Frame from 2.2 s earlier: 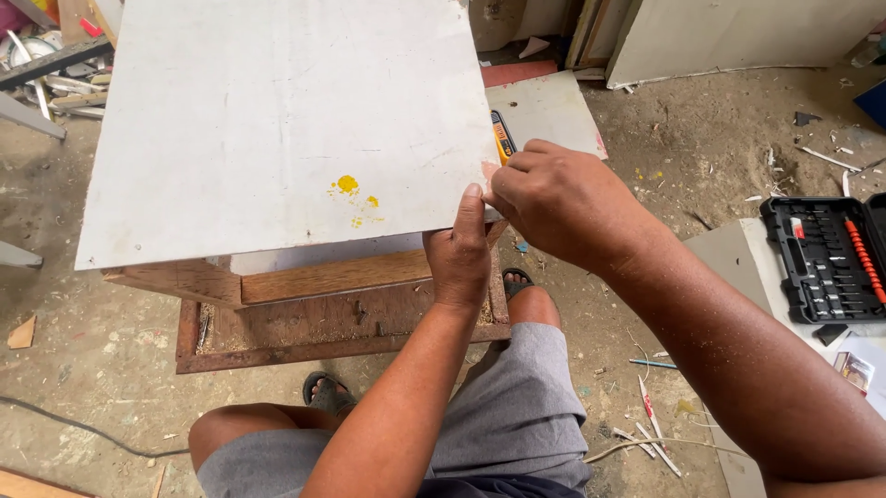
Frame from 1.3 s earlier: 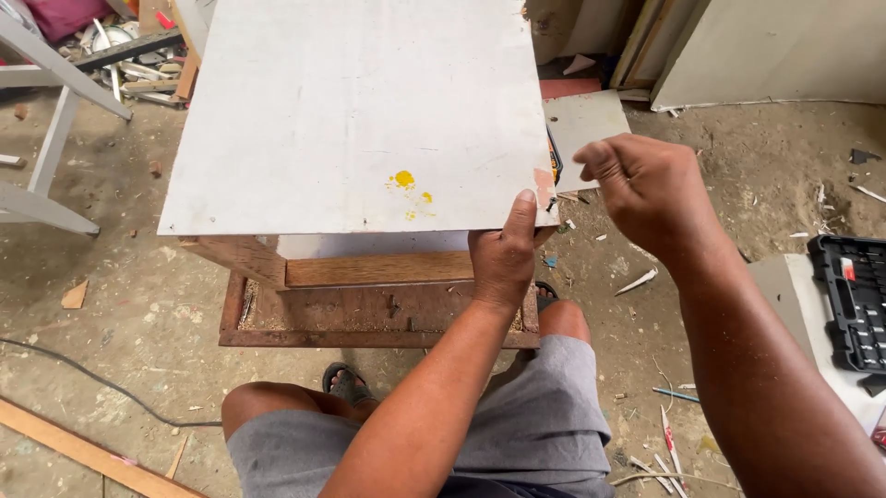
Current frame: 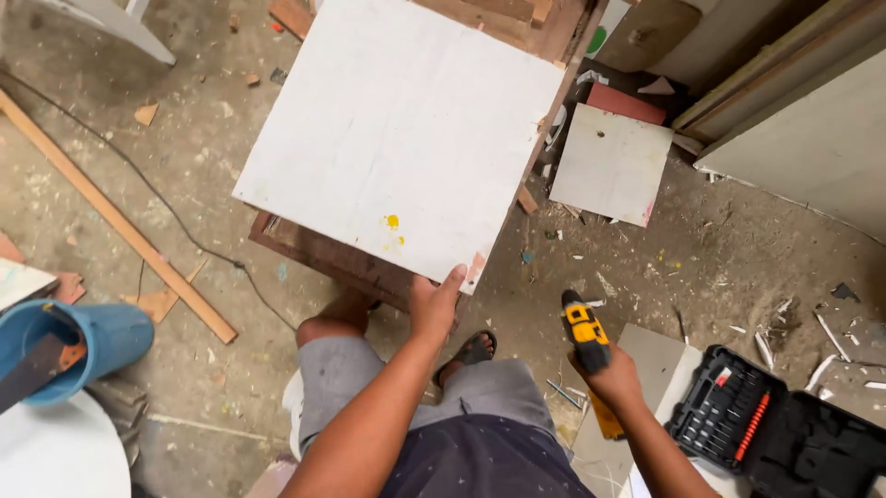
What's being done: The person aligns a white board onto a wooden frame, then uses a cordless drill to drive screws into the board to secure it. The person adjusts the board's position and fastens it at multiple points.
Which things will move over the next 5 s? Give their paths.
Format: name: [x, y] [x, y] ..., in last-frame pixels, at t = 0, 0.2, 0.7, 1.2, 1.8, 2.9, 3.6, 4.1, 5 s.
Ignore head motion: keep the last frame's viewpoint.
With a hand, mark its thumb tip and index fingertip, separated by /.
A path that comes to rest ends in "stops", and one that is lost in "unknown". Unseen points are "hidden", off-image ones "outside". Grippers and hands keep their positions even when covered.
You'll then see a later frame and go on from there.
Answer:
yellow and black cordless drill: [587, 336] [617, 370] [572, 378] [543, 351] [545, 321] [519, 353] [516, 352] [503, 337] [493, 328]
left hand: [461, 266]/[441, 267] [455, 263]/[437, 271] [454, 265]/[466, 295] [454, 260]/[458, 304] [444, 268]/[450, 303] [461, 287]/[459, 286] [463, 291]/[461, 289] [461, 290]/[461, 285] [465, 283]/[461, 287]
right hand: [574, 354]/[587, 345] [586, 398]/[594, 385] [544, 403]/[548, 385] [530, 382]/[536, 378] [529, 346]/[534, 332] [501, 378]/[509, 359] [497, 378]/[506, 364] [492, 365]/[508, 366] [504, 356]/[510, 354]

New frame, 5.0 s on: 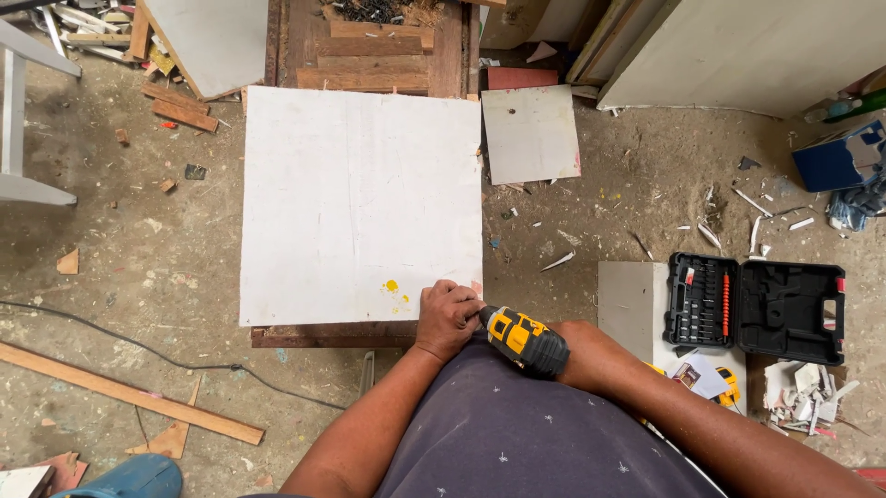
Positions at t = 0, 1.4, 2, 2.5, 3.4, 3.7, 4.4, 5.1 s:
right hand: [545, 360]/[547, 355] [539, 355]/[543, 346] [536, 354]/[541, 343] [534, 353]/[540, 340] [534, 350]/[541, 336] [531, 352]/[539, 337] [523, 350]/[533, 333] [518, 344]/[530, 327]

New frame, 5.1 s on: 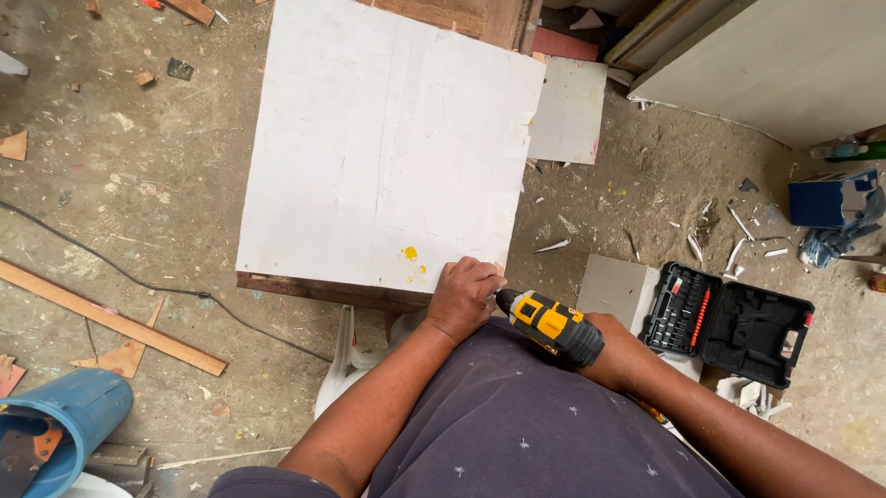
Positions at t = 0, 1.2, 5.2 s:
yellow and black cordless drill: [551, 325] [615, 348] hidden
white board with yellow paint spots: [392, 148] [409, 165] [449, 129]
left hand: [493, 298]/[500, 284] [489, 264]/[499, 260] [593, 141]/[580, 119]
right hand: [545, 343]/[556, 326] [606, 385]/[611, 360] unknown

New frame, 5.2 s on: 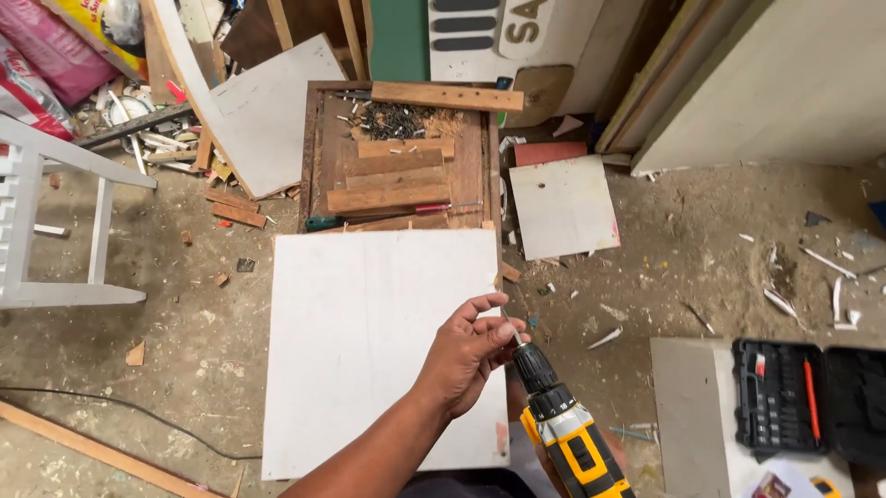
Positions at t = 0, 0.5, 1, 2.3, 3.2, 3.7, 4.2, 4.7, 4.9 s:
yellow and black cordless drill: hidden hidden [549, 227] [531, 227] [522, 233] [569, 242] [578, 264] [573, 248] [566, 237]
white board with yellow paint spots: [385, 349] [390, 331] [390, 331] [387, 325] [388, 330] [385, 334] [386, 336] stops
small black screw: [507, 320] hidden hidden hidden hidden [476, 233] [482, 232] stops
left hand: [513, 329]/[505, 302] [514, 249]/[488, 209] [487, 240]/[485, 221] [481, 233]/[488, 224] [485, 234]/[490, 226] [485, 236]/[490, 229] stops

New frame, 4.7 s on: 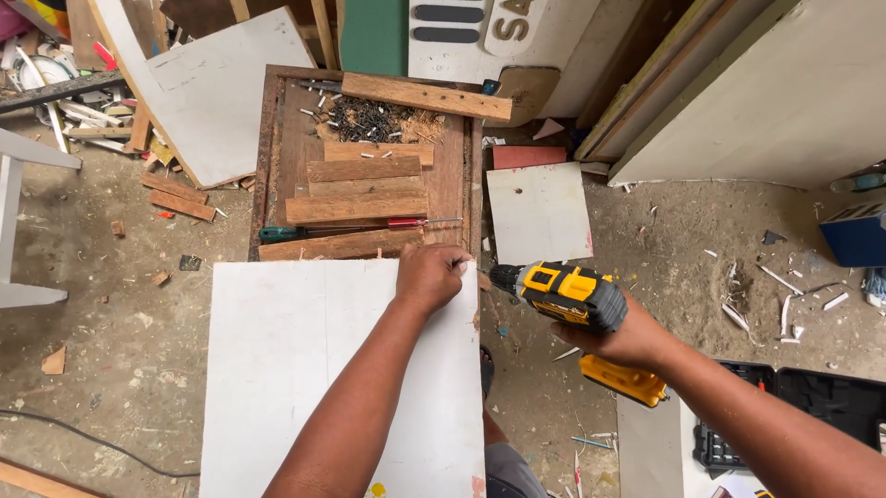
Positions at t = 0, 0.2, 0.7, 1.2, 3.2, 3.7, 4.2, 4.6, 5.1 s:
yellow and black cordless drill: [563, 293] [556, 282] [550, 280] [559, 273] hidden hidden [653, 444] [637, 475] [647, 487]
small black screw: [461, 263] [463, 260] [464, 262] [467, 254] hidden hidden hidden [527, 351] [558, 348]
left hand: [465, 265]/[472, 262] [461, 264]/[469, 262] [461, 263]/[469, 261] [461, 262]/[467, 260] [484, 285]/[466, 270] [484, 282]/[481, 279] [533, 317]/[540, 330] [527, 331]/[535, 346] [563, 337]/[564, 350]
right hand: [556, 327]/[551, 303] [549, 319]/[545, 293] [549, 314]/[546, 290] [551, 308]/[552, 282] unknown

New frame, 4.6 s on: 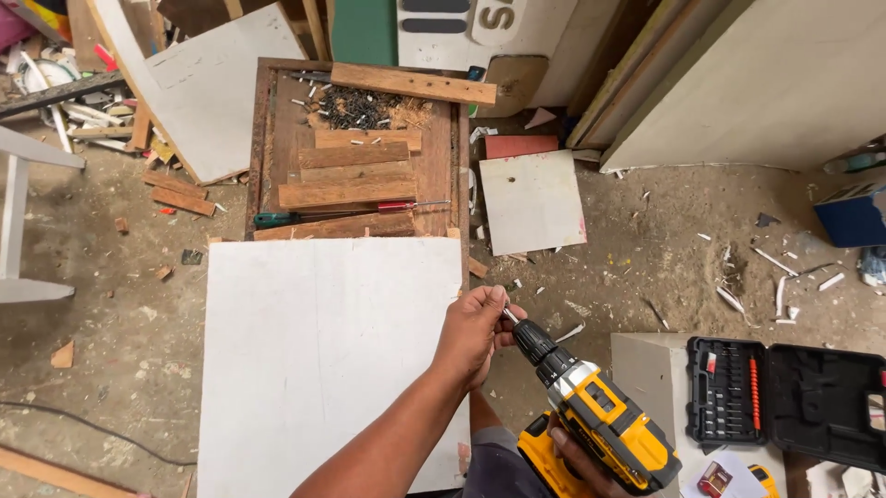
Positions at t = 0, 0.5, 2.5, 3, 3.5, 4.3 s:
yellow and black cordless drill: [606, 419] [617, 432] hidden hidden hidden [497, 239]
small black screw: [503, 307] [530, 302] hidden hidden hidden hidden
left hand: [501, 288]/[510, 302] [535, 291]/[536, 304] [447, 243]/[458, 213] [444, 241]/[453, 227] [442, 244]/[447, 230] [446, 240]/[446, 235]
right hand: [559, 431]/[572, 406] [575, 437]/[588, 417] unknown

